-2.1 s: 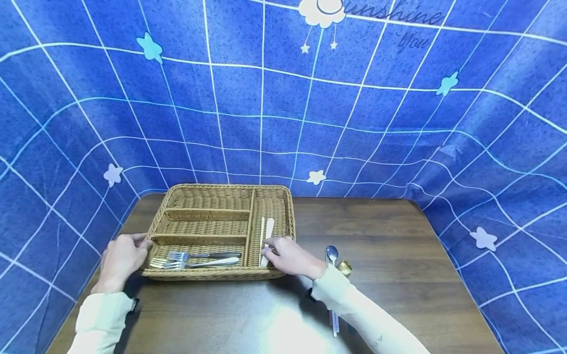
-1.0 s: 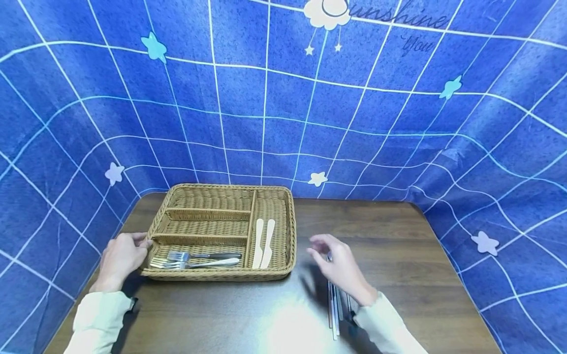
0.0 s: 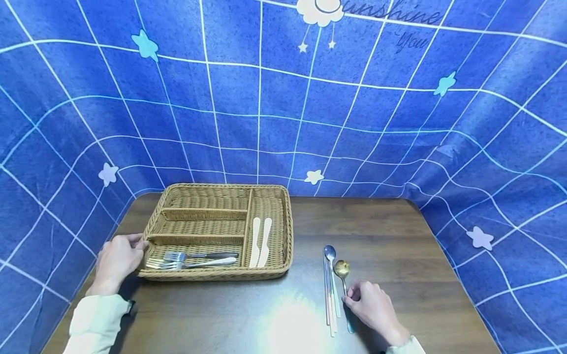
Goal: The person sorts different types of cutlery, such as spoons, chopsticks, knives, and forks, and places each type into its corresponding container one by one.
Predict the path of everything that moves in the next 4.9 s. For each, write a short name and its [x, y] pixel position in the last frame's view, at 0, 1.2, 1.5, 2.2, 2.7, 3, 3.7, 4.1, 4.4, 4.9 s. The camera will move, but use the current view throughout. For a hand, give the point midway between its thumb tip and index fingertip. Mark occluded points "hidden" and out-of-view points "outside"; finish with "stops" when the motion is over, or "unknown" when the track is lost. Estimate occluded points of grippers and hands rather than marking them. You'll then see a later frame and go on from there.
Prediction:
gold spoon with dark green handle: [345, 294] [350, 288] [348, 272] [316, 243] [288, 238] [271, 242] [258, 255] [254, 258] [247, 261] [248, 265]
left hand: [139, 239] [138, 239] [138, 238] [138, 239] [138, 239] [138, 239] [146, 229] [217, 241] [237, 259] [241, 266]
right hand: [343, 300] [351, 291] [348, 276] [318, 247] [289, 240] [274, 244] [258, 255] [254, 258] [248, 261] [245, 265]

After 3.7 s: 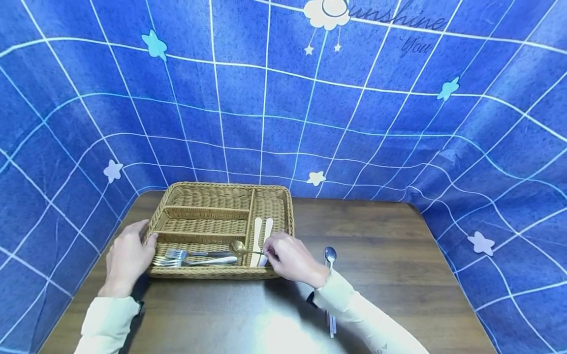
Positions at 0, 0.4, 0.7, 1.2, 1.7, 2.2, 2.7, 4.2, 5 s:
gold spoon with dark green handle: [261, 253] [257, 255] [249, 259] [250, 263] [242, 259] [207, 229] [204, 227] [207, 230] [207, 230]
left hand: [149, 226] [219, 239] [238, 258] [242, 265] [226, 256] [194, 227] [190, 224] [190, 228] [145, 222]
right hand: [260, 254] [256, 257] [250, 260] [247, 263] [270, 240] [278, 250] [276, 259] stops

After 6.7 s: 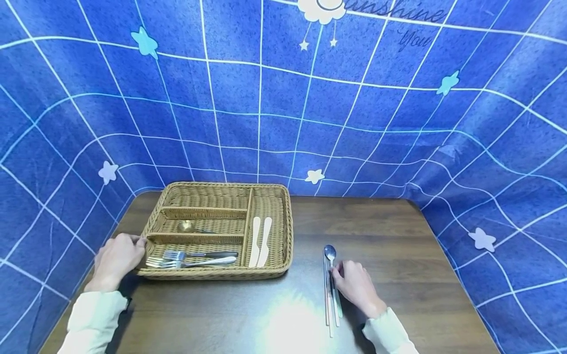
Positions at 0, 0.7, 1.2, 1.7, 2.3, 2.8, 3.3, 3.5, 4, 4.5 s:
silver spoon with mint handle: [334, 280] [341, 281] [341, 276] [343, 273] [348, 264] [342, 250] [319, 242] [309, 241] [282, 246] [278, 248]
left hand: [136, 238] [136, 238] [136, 239] [136, 237] [137, 238] [135, 238] [155, 217] [205, 217] [266, 249] [266, 253]
right hand: [328, 274] [330, 270] [330, 264] [334, 257] [339, 256] [330, 246] [310, 239] [298, 240] [275, 248] [269, 251]

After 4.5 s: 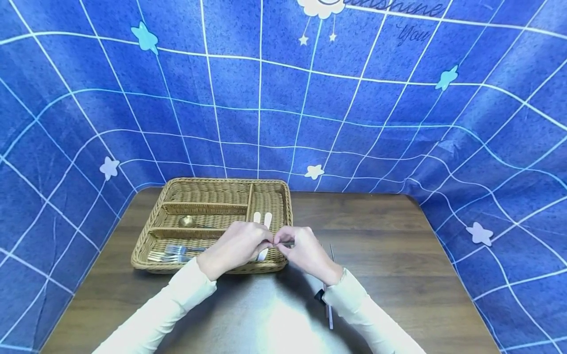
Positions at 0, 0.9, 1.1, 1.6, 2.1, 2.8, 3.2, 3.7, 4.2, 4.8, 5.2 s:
silver spoon with mint handle: [278, 243] [209, 219] [204, 218] [207, 219] [210, 227] stops
left hand: [266, 247] [195, 223] [188, 220] [190, 219] [194, 224] [200, 225] [168, 218] [139, 232] stops
right hand: [270, 245] [284, 241] [284, 240] [284, 240] [283, 241] [283, 240] [283, 240] [308, 246] [339, 272] [344, 280] [345, 278]

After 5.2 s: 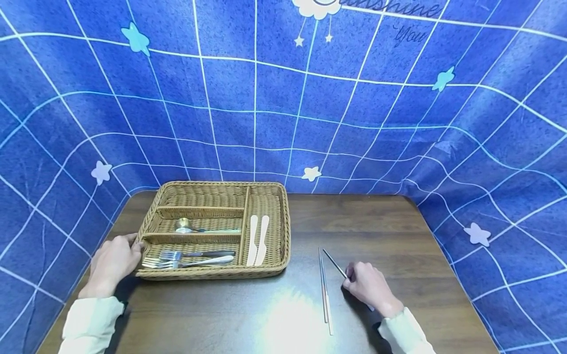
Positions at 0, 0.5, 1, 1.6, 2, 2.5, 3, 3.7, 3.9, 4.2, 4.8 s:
metal chopstick with white handle: [346, 277] [348, 274] [346, 272] [327, 252] [299, 244] [271, 245] [263, 250] [216, 201] [211, 192] [210, 194] [213, 203]
left hand: [132, 238] [132, 238] [132, 238] [134, 236] [189, 219] [253, 247] [246, 253] [203, 203] [200, 193] [201, 196] [198, 204]
right hand: [343, 281] [343, 279] [342, 275] [322, 254] [295, 246] [273, 249] [262, 253] [278, 243] stops

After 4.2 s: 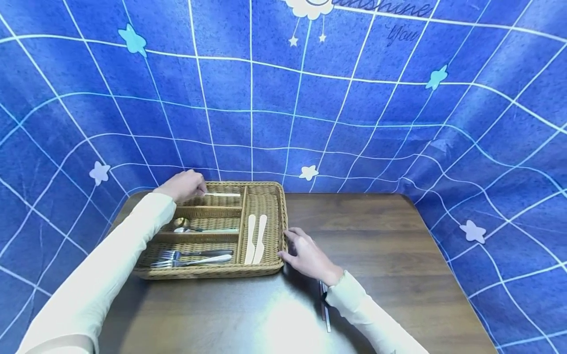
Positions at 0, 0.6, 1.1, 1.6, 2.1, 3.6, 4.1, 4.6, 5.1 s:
metal chopstick with white handle: [325, 307] [325, 307] [325, 307] [325, 307] [325, 307] [328, 279] [332, 272] [311, 248] [259, 242]
left hand: [199, 196] [196, 203] [203, 197] [172, 207] [132, 234] [127, 244] [127, 244] [146, 226] [244, 232]
right hand: [276, 241] [276, 241] [276, 241] [289, 244] [319, 269] [329, 288] [334, 282] [314, 254] [275, 247]

